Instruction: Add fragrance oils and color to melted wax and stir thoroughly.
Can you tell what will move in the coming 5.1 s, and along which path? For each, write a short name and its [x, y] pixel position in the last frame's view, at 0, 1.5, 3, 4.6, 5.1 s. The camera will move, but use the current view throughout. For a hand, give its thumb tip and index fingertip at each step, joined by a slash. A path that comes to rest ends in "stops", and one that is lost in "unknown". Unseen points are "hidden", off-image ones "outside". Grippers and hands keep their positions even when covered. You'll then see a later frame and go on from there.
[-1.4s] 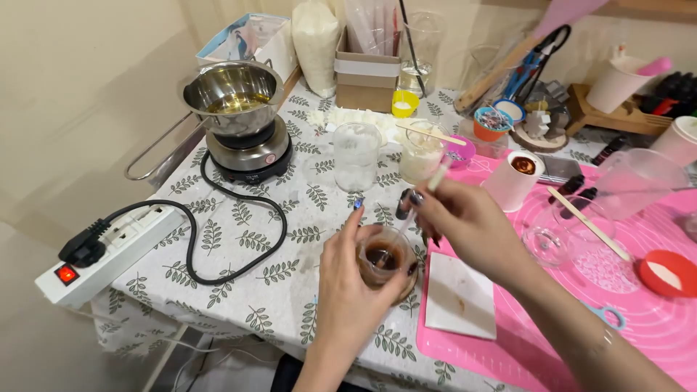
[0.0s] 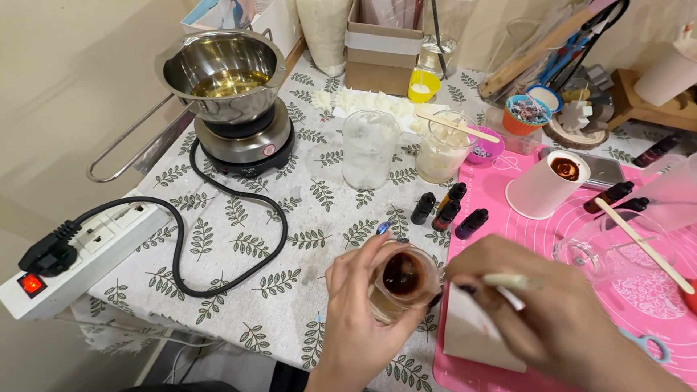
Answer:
small glass beaker of brown wax: [401, 283] [394, 292] [486, 251] hidden [654, 168]
clear stirring rod with white end: [495, 281] [454, 235] [577, 152] hidden hidden
steel melting pot with long wire handle: [222, 76] [222, 76] [307, 249] [415, 272] [426, 268]
left hand: [424, 299]/[380, 234] [343, 287]/[249, 204] [253, 339]/[228, 338] [332, 356]/[313, 340] [265, 315]/[247, 272]
right hand: [475, 286]/[467, 273] [461, 225]/[448, 233] [504, 247]/[501, 188] unknown

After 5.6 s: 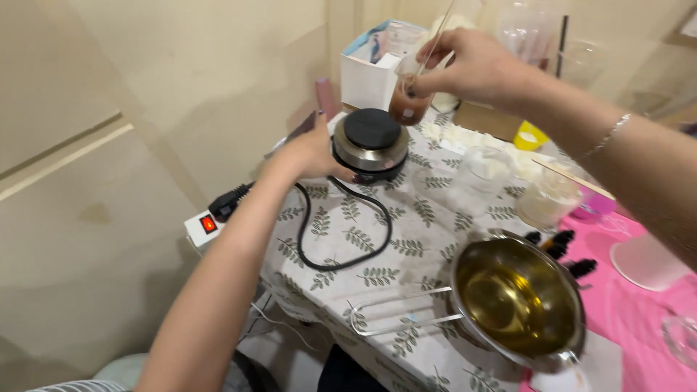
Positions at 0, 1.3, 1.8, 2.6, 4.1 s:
small glass beaker of brown wax: [411, 96] [383, 104] stops
clear stirring rod with white end: [433, 46] [387, 51] [387, 51] [395, 51] [388, 44]
left hand: [352, 183]/[318, 107] [371, 186]/[324, 120] [375, 181]/[326, 118] [388, 132]/[346, 74] [378, 103]/[379, 78]
right hand: [416, 86]/[428, 64] [433, 40]/[440, 48] [405, 46]/[415, 51] [383, 26]/[385, 41] [386, 11]/[391, 33]

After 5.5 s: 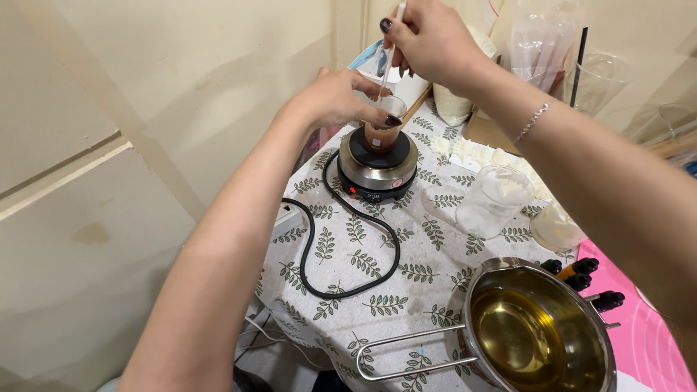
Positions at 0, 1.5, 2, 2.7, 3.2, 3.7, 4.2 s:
clear stirring rod with white end: [390, 60] [394, 61] [402, 68] [393, 62] [402, 68] [393, 64] [390, 65]
left hand: [382, 127]/[387, 94] [382, 130]/[386, 95] [383, 126]/[386, 94] [386, 122]/[385, 92] [407, 124]/[371, 103] [412, 125]/[371, 101] [384, 127]/[383, 97]

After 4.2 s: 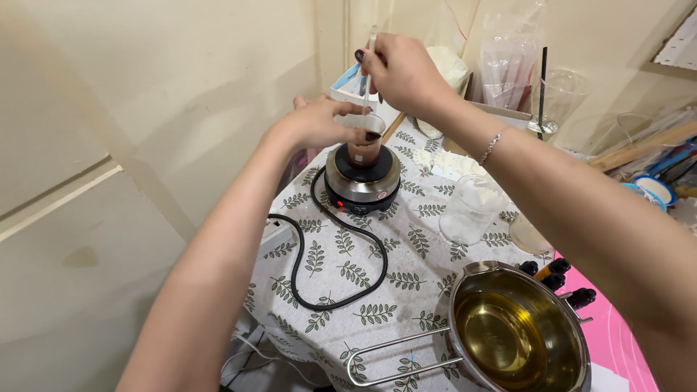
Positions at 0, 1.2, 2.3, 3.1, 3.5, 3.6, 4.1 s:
left hand: [366, 143]/[365, 115] [383, 143]/[350, 123] [370, 148]/[361, 121] [372, 149]/[363, 119] stops
right hand: [364, 53]/[370, 72] [358, 53]/[368, 73] [360, 57]/[367, 76] [349, 59]/[359, 73] [354, 59]/[366, 72] stops

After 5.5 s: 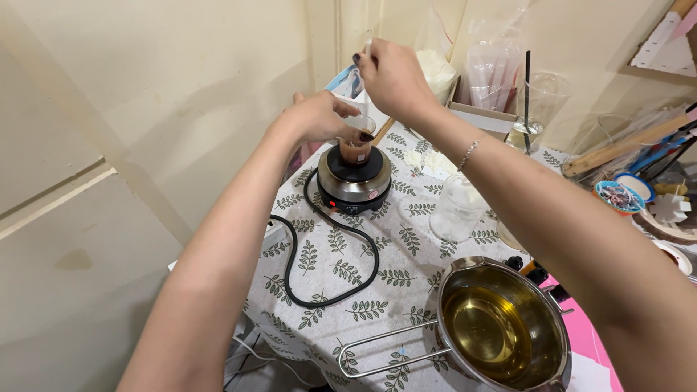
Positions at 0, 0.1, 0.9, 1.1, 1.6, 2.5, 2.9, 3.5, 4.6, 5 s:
clear stirring rod with white end: [366, 96] [367, 92] [365, 98] [358, 92] [357, 98] [355, 99] [353, 98] [363, 98] [347, 98] [370, 82]
left hand: [361, 146]/[357, 115] [360, 145]/[357, 114] [363, 147]/[354, 115] [362, 148]/[355, 116] [360, 151]/[353, 120] [359, 150]/[353, 119] [358, 148]/[345, 123] [361, 146]/[338, 130] [360, 144]/[343, 124] [359, 145]/[339, 123]
right hand: [360, 55]/[366, 69] [362, 54]/[367, 70] [356, 58]/[362, 69] [357, 60]/[361, 73] [354, 60]/[359, 76] [349, 61]/[356, 76] [349, 60]/[356, 79] [356, 59]/[361, 77] [344, 60]/[352, 79] [374, 31]/[375, 58]

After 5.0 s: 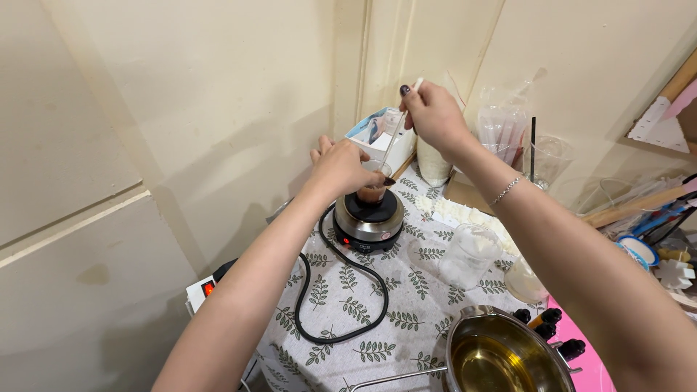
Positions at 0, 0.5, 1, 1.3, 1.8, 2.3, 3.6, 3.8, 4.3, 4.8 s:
clear stirring rod with white end: [396, 131] [398, 131] [386, 141] [387, 142] [389, 144] [382, 134] [385, 130] [385, 129] [375, 123] [376, 115]
left hand: [381, 185]/[362, 163] [382, 185]/[363, 163] [381, 187]/[364, 165] [381, 185]/[363, 164] [384, 188]/[362, 165] [383, 188]/[365, 167] [381, 147]/[372, 131] [388, 134]/[381, 128] [380, 113]/[376, 113] [379, 101]/[375, 103]
right hand: [404, 88]/[403, 110] [404, 90]/[403, 112] [394, 97]/[395, 119] [396, 102]/[395, 122] [390, 107]/[391, 123] [380, 100]/[383, 120] [386, 95]/[388, 110] [383, 97]/[385, 109] [393, 106]/[392, 104] [388, 141]/[388, 137]

